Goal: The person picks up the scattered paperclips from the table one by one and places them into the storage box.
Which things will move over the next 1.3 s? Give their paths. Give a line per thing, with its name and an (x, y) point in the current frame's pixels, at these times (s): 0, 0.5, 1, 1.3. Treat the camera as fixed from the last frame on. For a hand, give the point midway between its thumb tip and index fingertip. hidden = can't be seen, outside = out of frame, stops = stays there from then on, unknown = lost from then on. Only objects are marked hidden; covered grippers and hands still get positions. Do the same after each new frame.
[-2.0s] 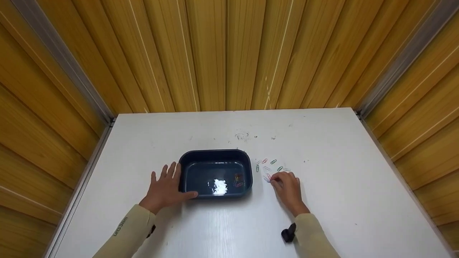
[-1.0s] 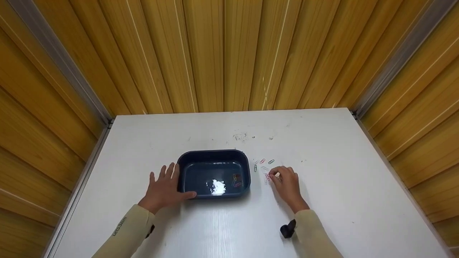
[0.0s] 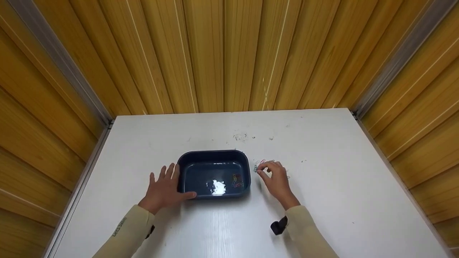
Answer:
blue paperclip: (256, 171) (249, 171) (243, 172) (239, 173)
right hand: (261, 172) (254, 173) (248, 173) (245, 173)

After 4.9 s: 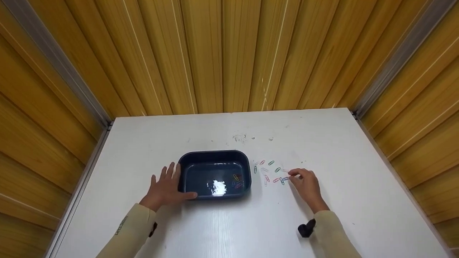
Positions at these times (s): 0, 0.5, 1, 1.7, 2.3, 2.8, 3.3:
blue paperclip: (285, 178) (285, 178) (285, 178) (286, 178) (283, 175) (278, 171) (271, 169)
right hand: (294, 178) (289, 178) (291, 179) (291, 180) (288, 176) (283, 173) (277, 171)

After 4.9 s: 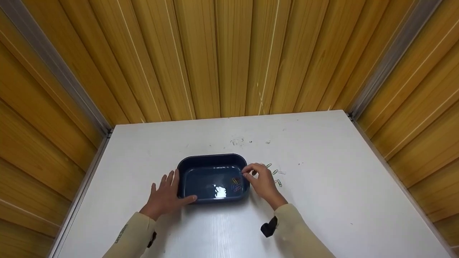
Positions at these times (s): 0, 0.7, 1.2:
right hand: (247, 176) (247, 174) (257, 170)

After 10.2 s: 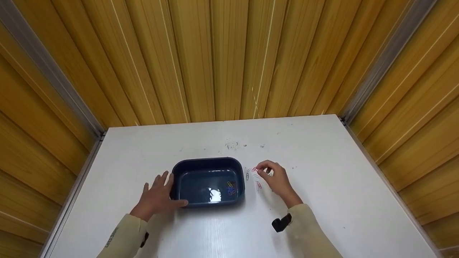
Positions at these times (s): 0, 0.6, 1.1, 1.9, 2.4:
red-pink paperclip: (255, 171) (247, 172) (239, 174) (232, 179) hidden
right hand: (261, 172) (251, 174) (244, 177) (238, 180) (240, 176)

